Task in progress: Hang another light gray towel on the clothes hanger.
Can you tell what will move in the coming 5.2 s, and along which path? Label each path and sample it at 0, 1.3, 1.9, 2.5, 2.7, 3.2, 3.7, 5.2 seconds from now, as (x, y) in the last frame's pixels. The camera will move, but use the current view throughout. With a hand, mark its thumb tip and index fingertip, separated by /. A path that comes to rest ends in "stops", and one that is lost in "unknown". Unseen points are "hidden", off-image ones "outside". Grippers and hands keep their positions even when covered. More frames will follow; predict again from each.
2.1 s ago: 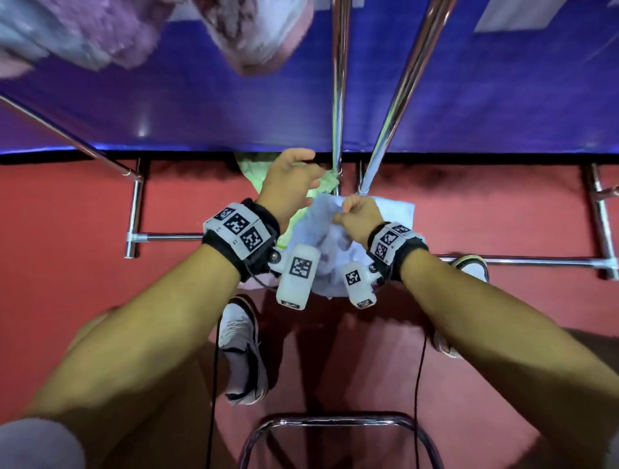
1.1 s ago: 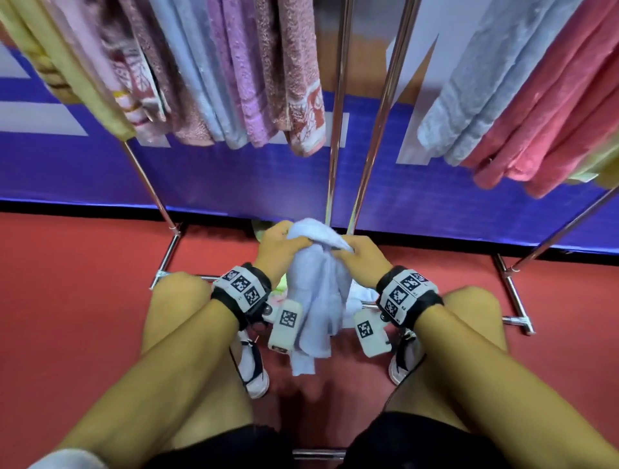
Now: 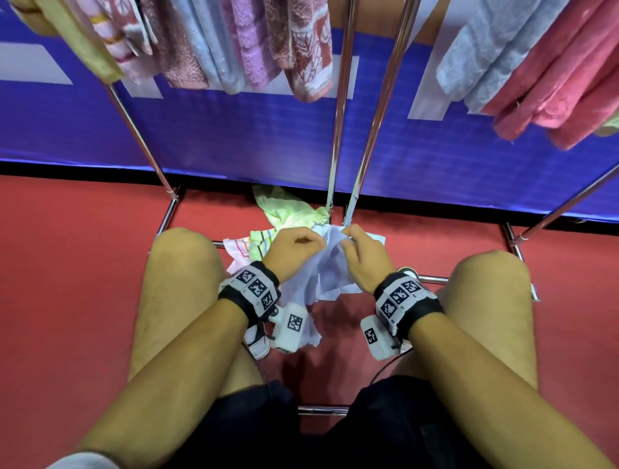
light blue-gray towel: (315, 274) (315, 265) (303, 266) (306, 265) (309, 269) (314, 262) stops
left hand: (321, 246)/(321, 245) (297, 216)/(298, 222) (252, 204)/(254, 205) (244, 207)/(246, 211) (276, 219)/(276, 219) (303, 218)/(303, 230) (320, 225)/(320, 224) (304, 215)/(311, 215)
right hand: (345, 242)/(341, 244) (340, 237)/(344, 250) (347, 273)/(356, 277) (363, 239)/(368, 252) (352, 238)/(356, 235) (356, 240)/(349, 222) (336, 243)/(336, 244) (338, 260)/(362, 270)

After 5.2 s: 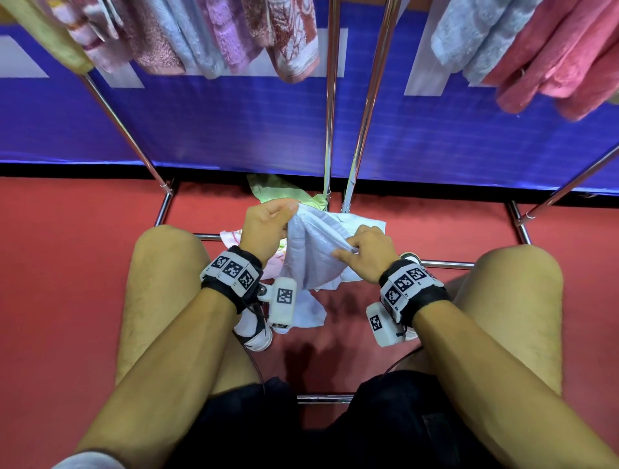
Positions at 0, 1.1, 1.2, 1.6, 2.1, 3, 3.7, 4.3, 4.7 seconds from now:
light blue-gray towel: (311, 255) (315, 256) (317, 256) (319, 265) (313, 268) (315, 272) (316, 266) (317, 259) (317, 256)
left hand: (294, 206)/(301, 206) (286, 208)/(289, 213) (292, 207)/(294, 214) (326, 223)/(327, 225) (322, 226)/(330, 227) (332, 242)/(332, 232) (315, 232)/(319, 219) (306, 218)/(315, 210) (303, 210)/(314, 203)
right hand: (333, 251)/(358, 261) (356, 224)/(361, 228) (358, 228)/(359, 228) (345, 236)/(334, 218) (334, 232)/(339, 229) (328, 237)/(339, 239) (344, 236)/(343, 238) (335, 227)/(336, 228) (336, 217)/(339, 220)

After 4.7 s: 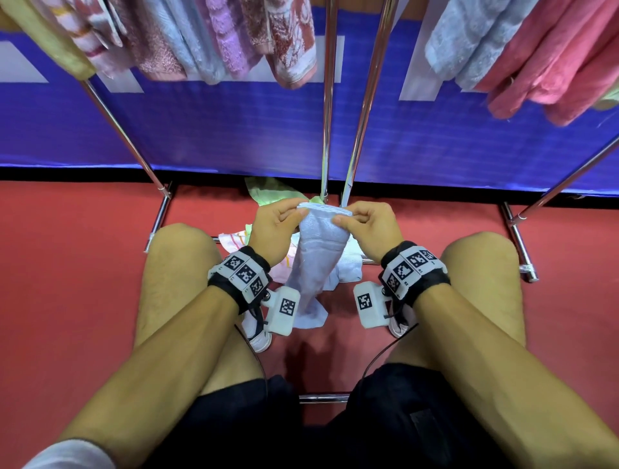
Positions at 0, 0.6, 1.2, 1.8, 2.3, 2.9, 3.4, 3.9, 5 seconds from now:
light blue-gray towel: (317, 256) (332, 171) hidden hidden outside outside outside outside outside
left hand: (303, 212)/(313, 205) (297, 22)/(309, 5) unknown
right hand: (335, 218)/(338, 222) (362, 33)/(375, 33) unknown

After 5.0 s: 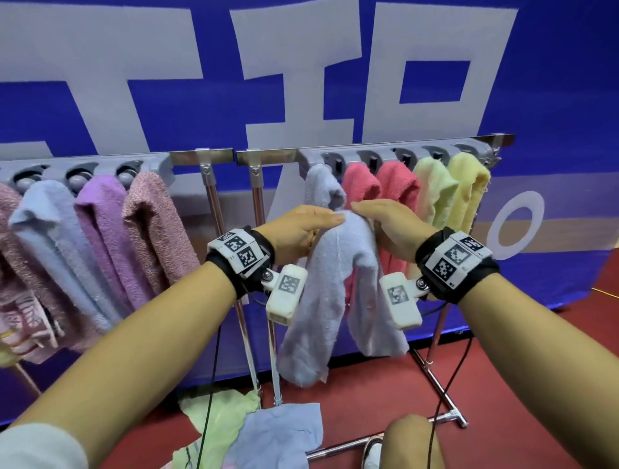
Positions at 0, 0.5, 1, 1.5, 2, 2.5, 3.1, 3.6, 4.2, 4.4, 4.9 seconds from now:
light blue-gray towel: (334, 280) (415, 271) (495, 239) (538, 225) (503, 187) (491, 210) (510, 211) (497, 218) stops
left hand: (347, 220)/(347, 231) (429, 192)/(437, 204) (492, 184)/(491, 178) (540, 185)/(525, 172) (542, 184)/(480, 155) (529, 182)/(503, 171) (539, 157)/(527, 149) (419, 178)/(396, 157) (274, 255)/(258, 214) (249, 282)/(231, 245) (230, 349)/(215, 319)
right hand: (349, 208)/(336, 218) (435, 187)/(416, 197) (520, 160)/(499, 178) (564, 142)/(561, 157) (504, 129)/(496, 144) (495, 169)/(496, 172) (515, 148)/(515, 147) (418, 173)/(416, 150) (281, 261)/(272, 212) (252, 287)/(246, 240) (227, 350)/(231, 311)

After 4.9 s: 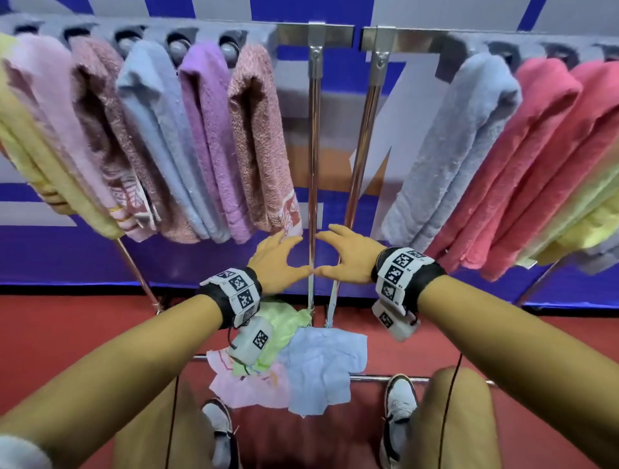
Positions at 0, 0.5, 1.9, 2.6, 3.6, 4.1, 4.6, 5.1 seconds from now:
light blue-gray towel: (319, 366) (319, 366) (324, 360) (316, 340) (309, 406) (303, 398) (312, 412) (316, 395)
left hand: (315, 269)/(298, 236) (309, 297)/(299, 283) (310, 317)/(306, 318) (314, 333)/(312, 317) (289, 363)/(286, 365) (292, 380)/(292, 370) (319, 407)/(317, 403) (304, 381)/(297, 394)
right hand: (315, 269)/(318, 231) (320, 306)/(326, 291) (322, 374)/(325, 369) (310, 320)/(315, 311) (303, 387)/(324, 397) (321, 368)/(316, 385) (326, 382)/(335, 367) (349, 388)/(343, 366)

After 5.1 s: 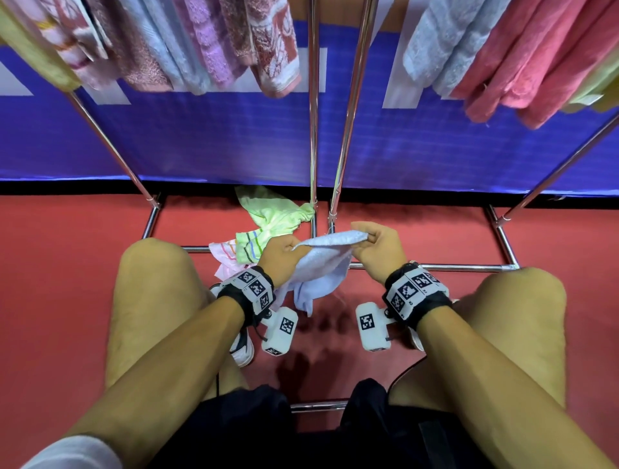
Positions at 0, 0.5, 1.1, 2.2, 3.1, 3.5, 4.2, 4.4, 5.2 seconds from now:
light blue-gray towel: (319, 265) (315, 263) (322, 254) (320, 279) (321, 282) (317, 260) (323, 261) stops
left hand: (306, 247)/(299, 255) (286, 258)/(292, 258) (263, 231)/(261, 238) (325, 249)/(331, 242) (334, 259)/(330, 255) (311, 223)/(309, 221) (304, 239)/(305, 229) (303, 233)/(304, 231) (300, 231)/(294, 233)
right hand: (355, 251)/(349, 229) (373, 224)/(371, 234) (400, 222)/(396, 236) (329, 252)/(333, 255) (326, 257)/(336, 264) (332, 273)/(353, 278) (367, 238)/(365, 237) (372, 238)/(363, 232) (357, 244)/(364, 248)

